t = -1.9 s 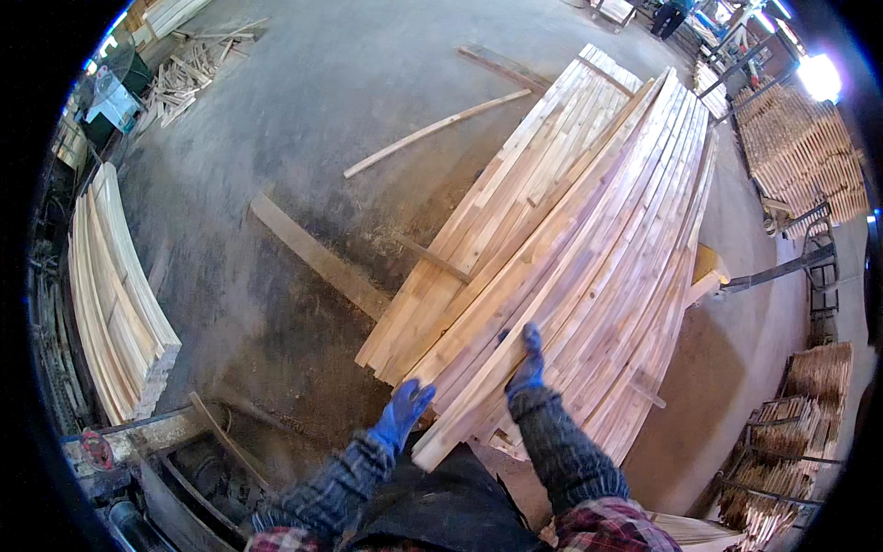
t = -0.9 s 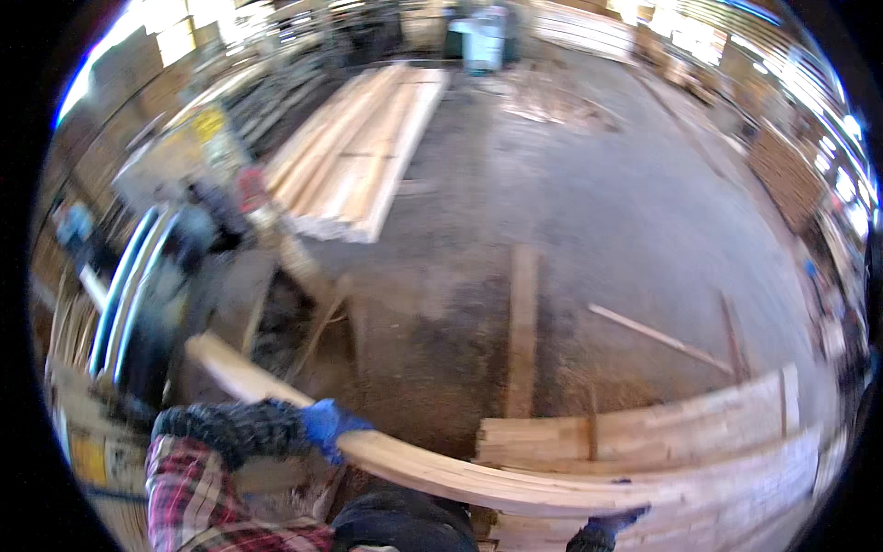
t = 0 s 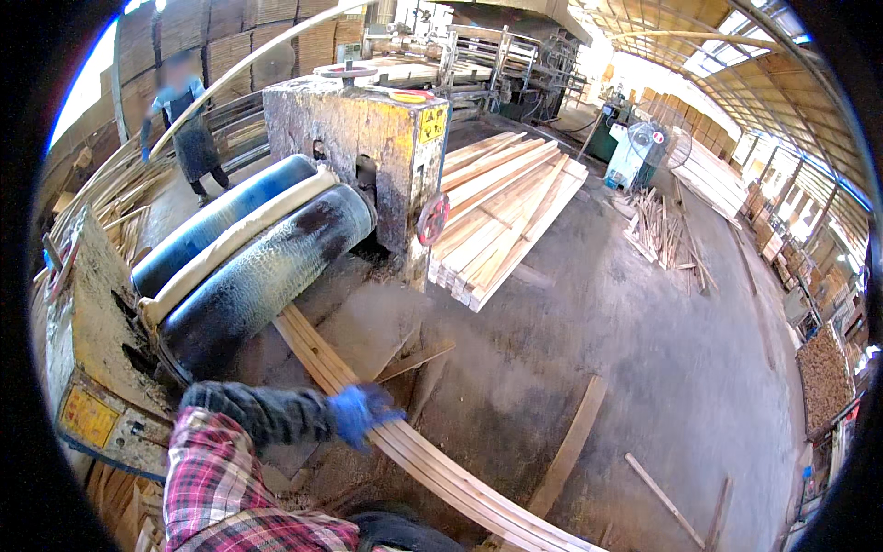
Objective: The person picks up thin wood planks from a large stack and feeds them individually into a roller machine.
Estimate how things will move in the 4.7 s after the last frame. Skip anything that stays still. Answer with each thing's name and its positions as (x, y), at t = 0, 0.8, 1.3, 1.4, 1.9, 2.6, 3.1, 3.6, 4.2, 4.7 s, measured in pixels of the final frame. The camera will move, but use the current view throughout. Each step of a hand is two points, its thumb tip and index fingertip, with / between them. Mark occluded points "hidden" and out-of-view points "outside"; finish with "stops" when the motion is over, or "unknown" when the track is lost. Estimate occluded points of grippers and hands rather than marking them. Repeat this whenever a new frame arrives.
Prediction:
bundle of thin wood planks: (435, 469) (489, 492) (553, 503) (567, 511) (603, 524) (542, 505) (542, 505) hidden hidden hidden
left hand: (377, 443)/(411, 410) (413, 468)/(453, 432) (500, 508)/(540, 473) (510, 513)/(553, 480) (540, 516)/(582, 492) outside outside outside outside outside
right hand: (563, 521)/(567, 505) (610, 550)/(609, 530) (529, 517)/(514, 502) (525, 531)/(511, 518) outside outside outside outside outside outside

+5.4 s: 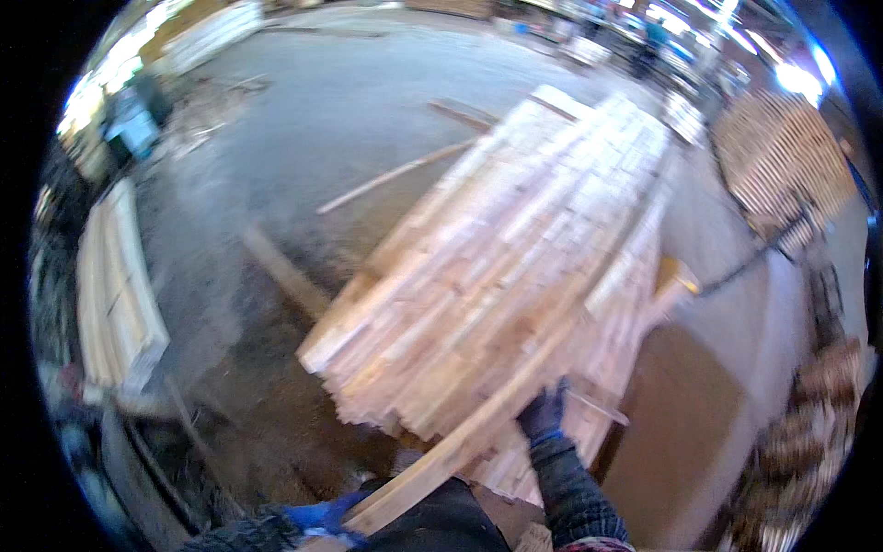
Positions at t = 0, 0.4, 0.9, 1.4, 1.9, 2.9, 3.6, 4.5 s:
bundle of thin wood planks: (517, 386) (331, 487) (189, 442) (166, 431) (202, 426) (225, 321) (214, 327) (214, 327)
left hand: (373, 530)/(372, 496) outside/(234, 501) (200, 462)/(159, 402) (168, 481)/(143, 444) (219, 415)/(201, 373) (212, 404)/(190, 360) (242, 396)/(228, 355) (465, 459)/(472, 457)
right hand: (558, 379)/(528, 373) (512, 331)/(485, 321) (287, 349)/(277, 330) (226, 294)/(221, 282) (243, 340)/(230, 342) (251, 380)/(245, 389) (410, 451)/(424, 442) (513, 406)/(527, 406)

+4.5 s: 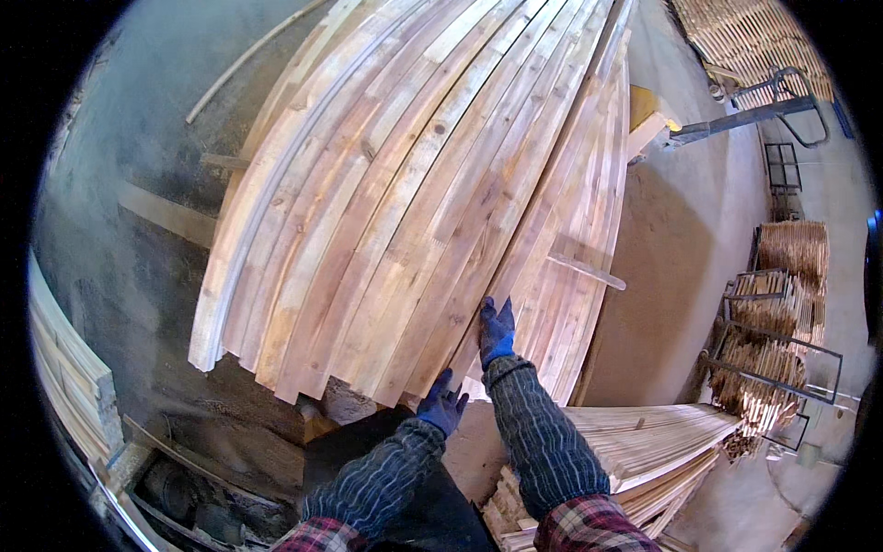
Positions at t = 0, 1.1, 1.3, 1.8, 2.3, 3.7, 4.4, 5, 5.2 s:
bundle of thin wood planks: (535, 235) (554, 253) (582, 256) (424, 518) outside hidden hidden hidden hidden
left hand: (438, 382)/(446, 373) (490, 412)/(463, 378) (560, 335)/(514, 294) outside/(297, 542) outside (155, 499)/(117, 468) (153, 516)/(109, 485) unknown
right hand: (479, 298)/(496, 288) (524, 353)/(508, 344) (467, 460)/(441, 443) (557, 211)/(489, 192) (428, 246)/(374, 204) (139, 398)/(133, 393) (124, 443)/(133, 435) (264, 440)/(287, 394) (310, 453)/(345, 415)

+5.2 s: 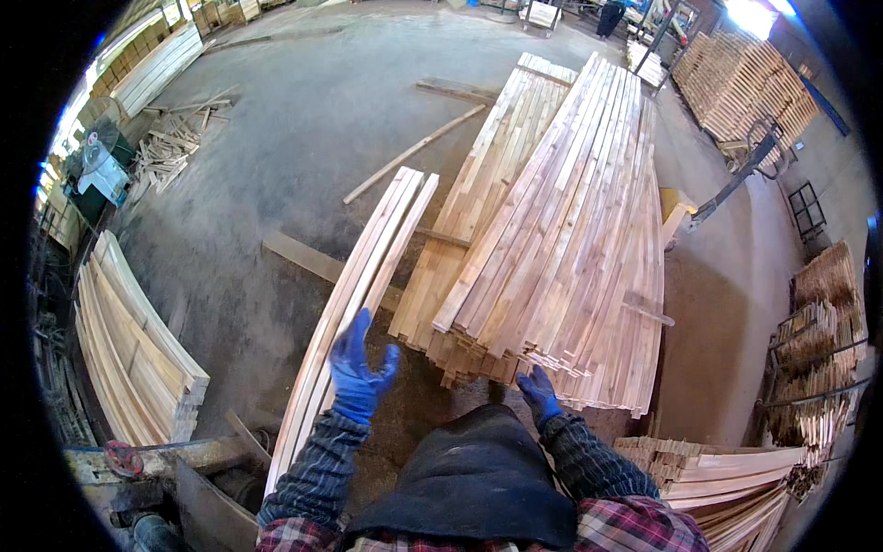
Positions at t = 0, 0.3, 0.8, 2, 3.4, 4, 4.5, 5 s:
bundle of thin wood planks: (513, 200) (513, 200) (511, 183) (538, 136) (225, 500) (292, 422) (315, 346) (317, 286)
left hand: (392, 351)/(365, 315) (437, 350)/(415, 332) (438, 331)/(435, 326) (493, 279)/(484, 285) (282, 537)/(242, 512) (334, 419)/(294, 384) (314, 500)/(270, 462) (333, 404)/(294, 360)
right hand: (516, 375)/(529, 366) (547, 366)/(550, 357) (570, 339)/(571, 334) (489, 293)/(459, 305) (354, 242)/(327, 243) (384, 336)/(353, 348) (391, 295)/(373, 293) (396, 357)/(385, 367)

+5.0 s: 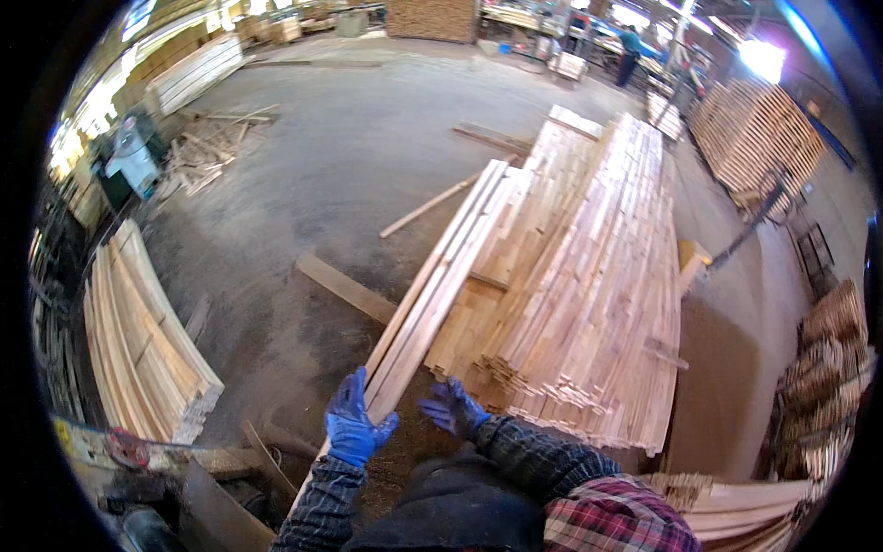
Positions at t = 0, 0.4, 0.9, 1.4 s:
bundle of thin wood planks: (428, 297) (460, 281) (504, 357) (504, 357)
left hand: (395, 417)/(364, 370) (407, 380)/(381, 339) (565, 425)/(553, 414) (592, 400)/(586, 402)
right hand: (453, 380)/(435, 390) (549, 399)/(561, 393) (618, 372)/(619, 371) (605, 357)/(615, 353)

